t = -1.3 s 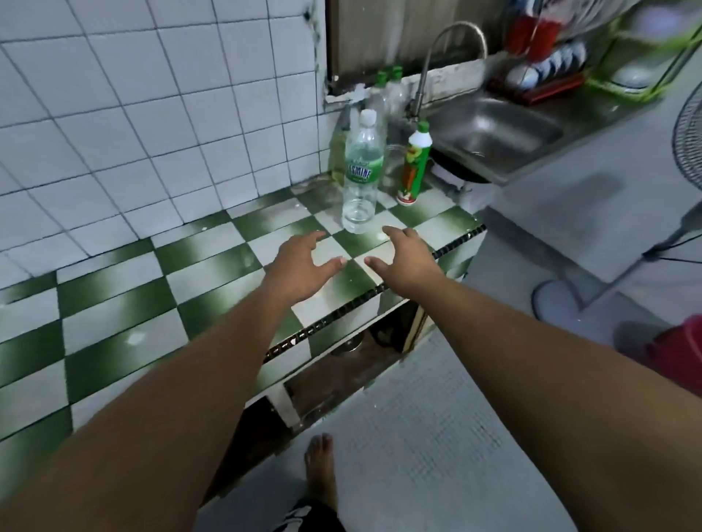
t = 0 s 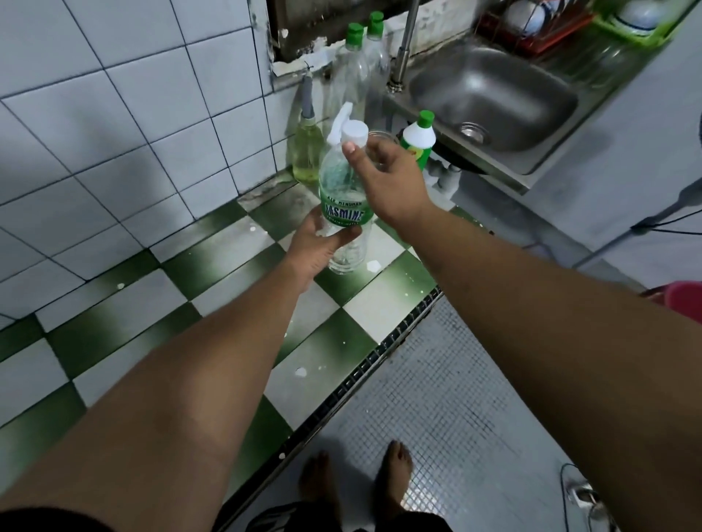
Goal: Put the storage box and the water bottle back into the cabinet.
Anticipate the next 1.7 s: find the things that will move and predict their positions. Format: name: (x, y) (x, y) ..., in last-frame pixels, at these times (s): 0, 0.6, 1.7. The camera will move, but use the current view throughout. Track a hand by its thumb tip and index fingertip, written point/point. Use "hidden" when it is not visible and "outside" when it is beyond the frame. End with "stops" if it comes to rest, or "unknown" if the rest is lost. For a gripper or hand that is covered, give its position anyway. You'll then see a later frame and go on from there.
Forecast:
clear plastic water bottle with green label and white cap: (347, 200) (398, 408) outside
left hand: (368, 224)/(343, 202) (398, 382)/(365, 351) outside
right hand: (339, 141)/(353, 150) (403, 351)/(391, 308) outside

